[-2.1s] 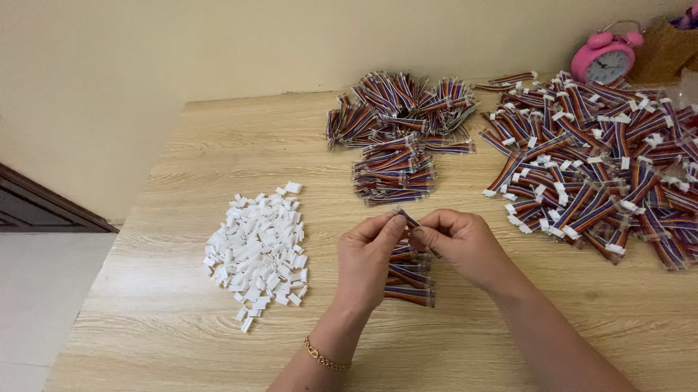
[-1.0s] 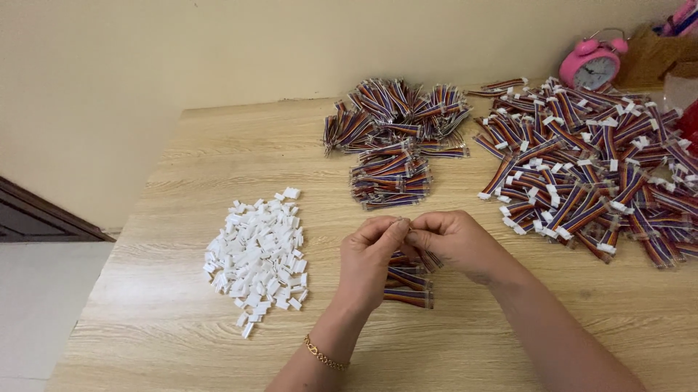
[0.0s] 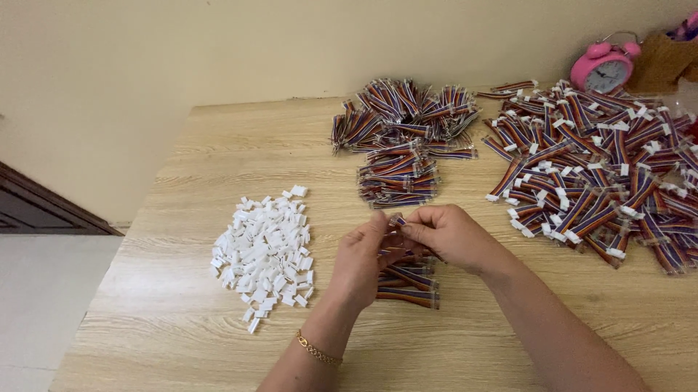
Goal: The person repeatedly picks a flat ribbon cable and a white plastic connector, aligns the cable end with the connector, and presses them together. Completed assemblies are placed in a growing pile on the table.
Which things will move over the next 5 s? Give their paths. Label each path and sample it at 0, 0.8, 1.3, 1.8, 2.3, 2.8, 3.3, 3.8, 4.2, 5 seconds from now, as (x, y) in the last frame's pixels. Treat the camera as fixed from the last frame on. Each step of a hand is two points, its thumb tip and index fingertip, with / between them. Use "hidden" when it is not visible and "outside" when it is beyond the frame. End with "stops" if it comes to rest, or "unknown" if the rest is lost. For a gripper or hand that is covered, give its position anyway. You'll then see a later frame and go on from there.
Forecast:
multicolored flat ribbon cable: (408, 230) (395, 223) (403, 218) (414, 212) (412, 201) (410, 201) (408, 203) (407, 202) (402, 205) (405, 208)
white plastic connector: hidden hidden hidden hidden (376, 190) (382, 198) (396, 208) (389, 206) stops
left hand: (378, 210)/(400, 219) (385, 216)/(387, 219) (315, 190)/(308, 178) (309, 205)/(307, 205) (373, 194)/(374, 178) (377, 201)/(379, 184) (392, 210)/(393, 193) (386, 209)/(388, 193) stops
right hand: (405, 230)/(404, 237) (401, 231)/(394, 235) (404, 219)/(399, 229) (405, 209)/(405, 221) (411, 206)/(408, 217) (414, 206)/(413, 217) (409, 206)/(406, 217) (410, 207)/(411, 221) (409, 212)/(410, 223) (411, 216)/(412, 223)

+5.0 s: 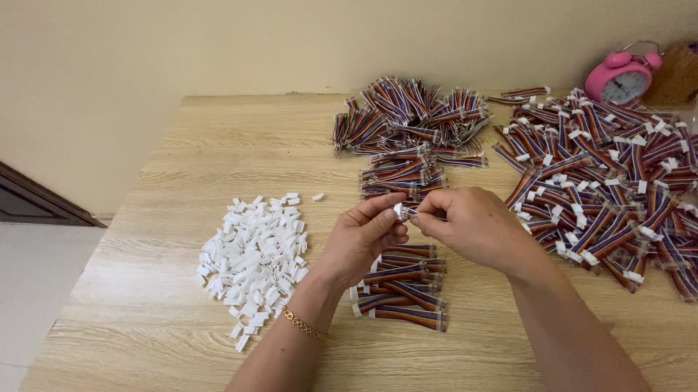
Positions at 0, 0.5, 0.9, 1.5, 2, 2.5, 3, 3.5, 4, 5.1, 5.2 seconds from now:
left hand: (390, 212)/(399, 196) (391, 213)/(400, 198) (394, 217)/(399, 198) (395, 218)/(401, 201) (394, 219)/(403, 206) (397, 219)/(406, 211) (397, 219)/(407, 212) (402, 220)/(411, 212) (406, 224)/(414, 216) (403, 224)/(408, 215) (401, 225)/(408, 216)

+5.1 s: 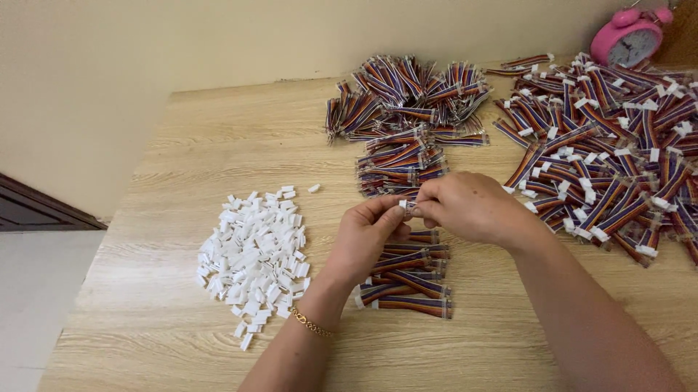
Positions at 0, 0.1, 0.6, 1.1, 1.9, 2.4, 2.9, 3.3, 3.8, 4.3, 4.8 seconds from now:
left hand: (400, 209)/(405, 200) (398, 210)/(405, 201) (397, 209)/(401, 197) (398, 211)/(401, 198) (397, 213)/(396, 191) (395, 215)/(395, 191) (397, 214)/(393, 190) (396, 214)/(392, 194) (396, 210)/(396, 189) (395, 206)/(394, 193) (399, 210)/(400, 197)
right hand: (425, 208)/(426, 221) (423, 210)/(424, 223) (425, 214)/(411, 197) (424, 212)/(408, 191) (419, 206)/(407, 197) (416, 214)/(406, 199) (415, 210)/(402, 181) (411, 211)/(395, 185) (414, 208)/(403, 185) (422, 215)/(410, 196) (422, 211)/(425, 221)

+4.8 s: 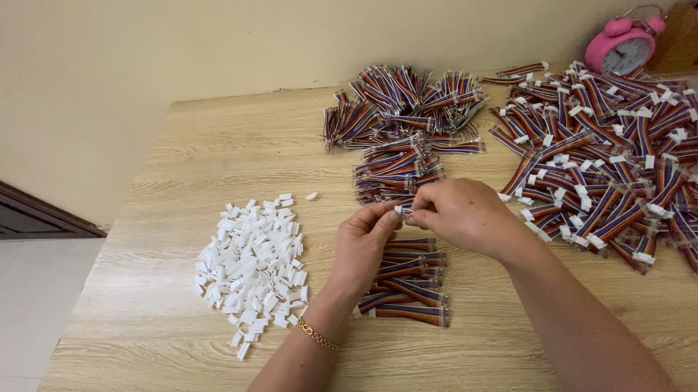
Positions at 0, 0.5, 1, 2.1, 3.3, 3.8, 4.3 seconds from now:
multicolored flat ribbon cable: (410, 210) (411, 213) (412, 212) (412, 210) (396, 208) stops
left hand: (395, 216)/(396, 203) (399, 216)/(402, 209) (398, 217)/(403, 209) (394, 214)/(397, 209) (383, 205)/(384, 206) stops
right hand: (418, 217)/(421, 227) (414, 216)/(420, 225) (419, 217)/(420, 225) (421, 220)/(406, 198) (396, 209)/(402, 205) (395, 206)/(405, 205) (394, 208)/(407, 209)

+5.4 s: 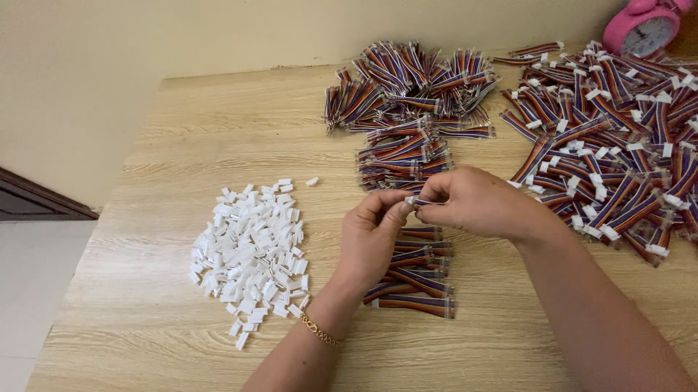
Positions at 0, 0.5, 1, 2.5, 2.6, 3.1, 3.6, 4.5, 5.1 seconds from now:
multicolored flat ribbon cable: (426, 203) (427, 202) (407, 190) (426, 193) (427, 194) (432, 198) (432, 201) (423, 204) (421, 205)
white plastic connector: (410, 200) (403, 200) (393, 190) (396, 193) (397, 195) (404, 196) (407, 202) stops
left hand: (408, 202)/(412, 193) (400, 203)/(405, 198) (388, 191)/(391, 189) (396, 198)/(400, 190) (395, 199)/(399, 192) (402, 204)/(405, 194) (406, 208)/(410, 200) stops
right hand: (421, 216)/(431, 220) (412, 213)/(418, 207) (405, 197)/(414, 195) (416, 205)/(418, 186) (415, 198)/(412, 173) (429, 209)/(430, 214) (427, 208)/(431, 217) (426, 212)/(431, 224) (425, 205)/(425, 227)

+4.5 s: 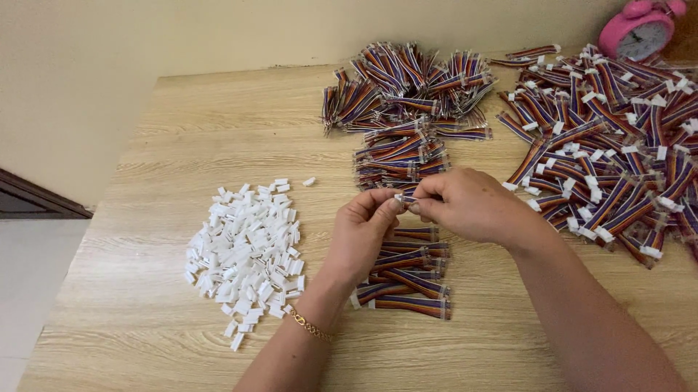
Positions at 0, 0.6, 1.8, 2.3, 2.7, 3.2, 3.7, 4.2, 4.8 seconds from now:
right hand: (419, 208)/(424, 221) (418, 201)/(419, 223) (413, 209)/(416, 223) (417, 212)/(417, 223) (418, 211)/(414, 226) (416, 220)/(422, 225) (408, 215)/(423, 224) (411, 202)/(409, 215) (412, 195)/(411, 199)

